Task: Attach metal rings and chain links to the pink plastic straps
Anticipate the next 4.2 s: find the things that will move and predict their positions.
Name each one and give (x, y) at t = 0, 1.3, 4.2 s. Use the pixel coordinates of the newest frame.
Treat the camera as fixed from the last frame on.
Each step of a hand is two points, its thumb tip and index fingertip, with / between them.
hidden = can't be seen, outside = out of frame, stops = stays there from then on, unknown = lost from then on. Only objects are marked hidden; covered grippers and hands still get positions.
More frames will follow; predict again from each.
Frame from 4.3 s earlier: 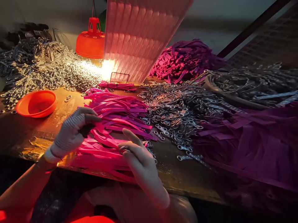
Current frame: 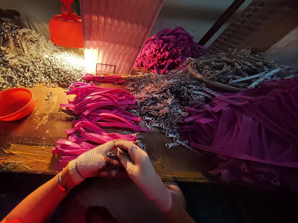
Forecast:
pink plastic strap: (113, 155) (122, 172) (117, 175)
left hand: (121, 163)/(128, 146) (120, 178)/(128, 157) (121, 156)/(116, 162)
right hand: (120, 153)/(114, 145) (130, 172)/(125, 160) (119, 160)/(115, 156)

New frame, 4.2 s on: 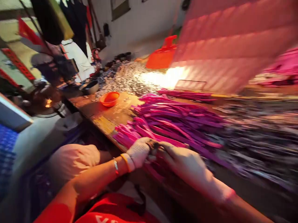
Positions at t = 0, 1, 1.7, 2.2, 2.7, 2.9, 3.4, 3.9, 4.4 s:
pink plastic strap: hidden hidden (170, 130) (155, 127) (164, 125) (164, 130) (154, 128) hidden hidden
metal swivel clasp: hidden outside (177, 136) (157, 125) (166, 122) (167, 128) (167, 140) hidden hidden
left hand: (165, 145)/(158, 148) (228, 156)/(227, 159) (169, 129)/(164, 136) (153, 129)/(150, 133) (161, 127)/(162, 131) (158, 127)/(158, 131) (144, 123)/(148, 127) unknown
right hand: (162, 149)/(160, 149) outside (183, 136)/(175, 131) (161, 127)/(158, 125) (168, 123)/(165, 117) (165, 131)/(165, 126) (165, 138)/(175, 143) (237, 165)/(240, 160) (195, 141)/(193, 136)

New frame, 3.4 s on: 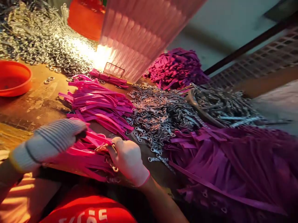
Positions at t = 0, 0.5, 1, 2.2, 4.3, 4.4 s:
pink plastic strap: hidden hidden hidden (121, 120) (90, 132) (94, 133)
right hand: (106, 146)/(113, 146) (136, 137)/(136, 132) (125, 141)/(123, 135) (142, 138)/(137, 136) (110, 149)/(116, 149) (118, 142)/(121, 142)

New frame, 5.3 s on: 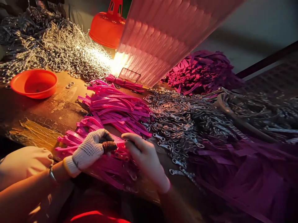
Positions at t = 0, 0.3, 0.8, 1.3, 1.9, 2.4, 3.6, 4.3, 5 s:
pink plastic strap: (116, 143) (115, 142) (122, 145) hidden hidden hidden hidden hidden hidden
pink plastic strap: hidden hidden hidden (123, 118) (104, 132) (101, 132) hidden hidden hidden
left hand: (117, 144)/(113, 145) (117, 143)/(116, 135) (114, 145)/(118, 139) (118, 116)/(122, 116) (117, 147)/(112, 155) (107, 158)/(113, 161) (106, 130)/(109, 130) (115, 148)/(113, 147) (111, 150)/(113, 140)
right hand: (127, 141)/(123, 136) (122, 144)/(118, 134) (116, 150)/(121, 164) (113, 147)/(114, 148) (122, 154)/(115, 146) (118, 154)/(113, 147) (156, 138)/(157, 137) (123, 149)/(119, 140) (113, 157)/(118, 166)

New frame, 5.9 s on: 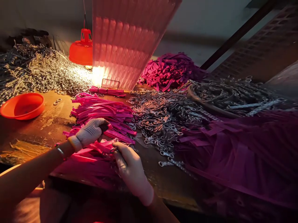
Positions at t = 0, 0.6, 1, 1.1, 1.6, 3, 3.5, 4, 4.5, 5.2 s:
pink plastic strap: (114, 130) (91, 137) (92, 137) (93, 138) (97, 144) hidden hidden hidden hidden hidden
pink plastic strap: hidden hidden hidden hidden hidden (98, 146) (97, 153) (95, 162) (90, 152) hidden
right hand: (115, 151)/(111, 145) (106, 149)/(103, 146) (103, 153)/(103, 150) (104, 155)/(106, 154) (123, 153)/(126, 153) (102, 146)/(98, 142) unknown

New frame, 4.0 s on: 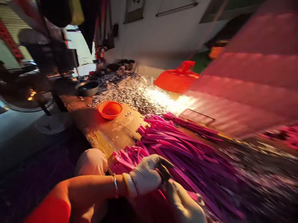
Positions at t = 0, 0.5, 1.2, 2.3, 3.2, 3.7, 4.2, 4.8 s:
pink plastic strap: (163, 192) (159, 176) hidden hidden hidden hidden hidden hidden
pink plastic strap: hidden hidden (201, 166) (173, 136) (175, 199) (187, 196) (188, 180) (172, 186)
left hand: (165, 179)/(171, 172) (153, 146)/(156, 149) (186, 157)/(186, 158) (170, 113)/(167, 104) (178, 189)/(175, 195) (189, 190)/(184, 193) (181, 185)/(183, 189) (172, 179)/(169, 184)
right hand: (166, 185)/(159, 180) (179, 192)/(177, 190) (167, 191)/(171, 193) (167, 188)/(169, 185) (193, 198)/(186, 191) (210, 199)/(200, 183) (198, 181)/(192, 173) (172, 184)/(183, 188)

